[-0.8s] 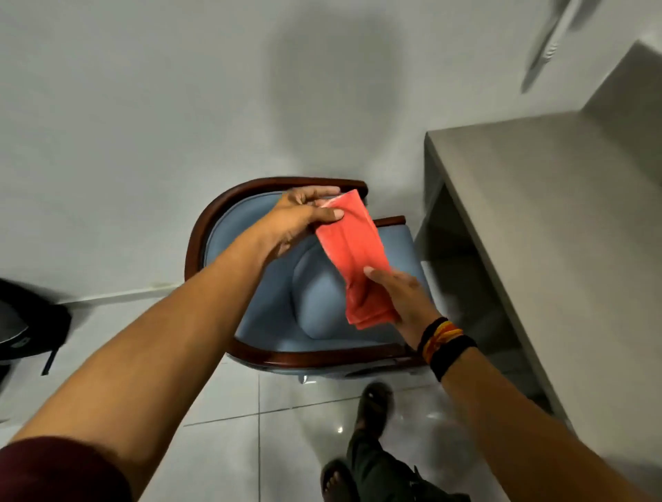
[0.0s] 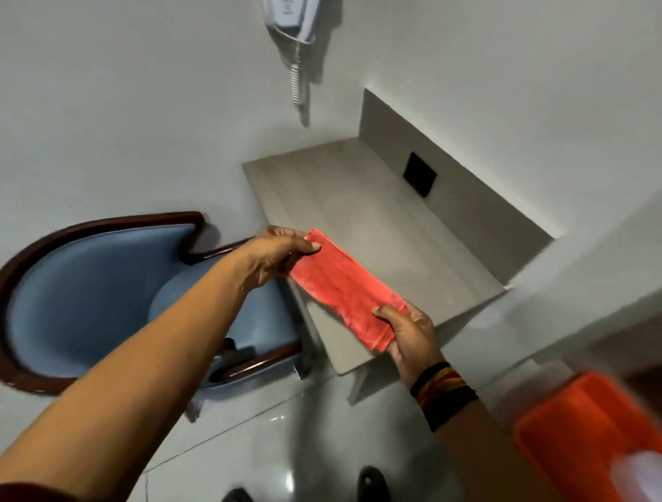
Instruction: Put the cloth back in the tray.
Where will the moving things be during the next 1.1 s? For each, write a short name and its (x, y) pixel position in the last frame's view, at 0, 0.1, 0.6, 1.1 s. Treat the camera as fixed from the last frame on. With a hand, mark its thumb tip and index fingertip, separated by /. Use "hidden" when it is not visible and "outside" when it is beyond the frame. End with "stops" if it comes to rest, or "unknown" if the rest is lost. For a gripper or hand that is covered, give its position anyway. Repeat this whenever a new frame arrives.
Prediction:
red folded cloth: (344, 289) (375, 302) (580, 446) outside
left hand: (318, 253)/(317, 250) (350, 263)/(347, 258) (542, 385)/(532, 365) (581, 448)/(589, 440)
right hand: (373, 314)/(372, 303) (400, 332)/(401, 320) (626, 497)/(628, 485) outside

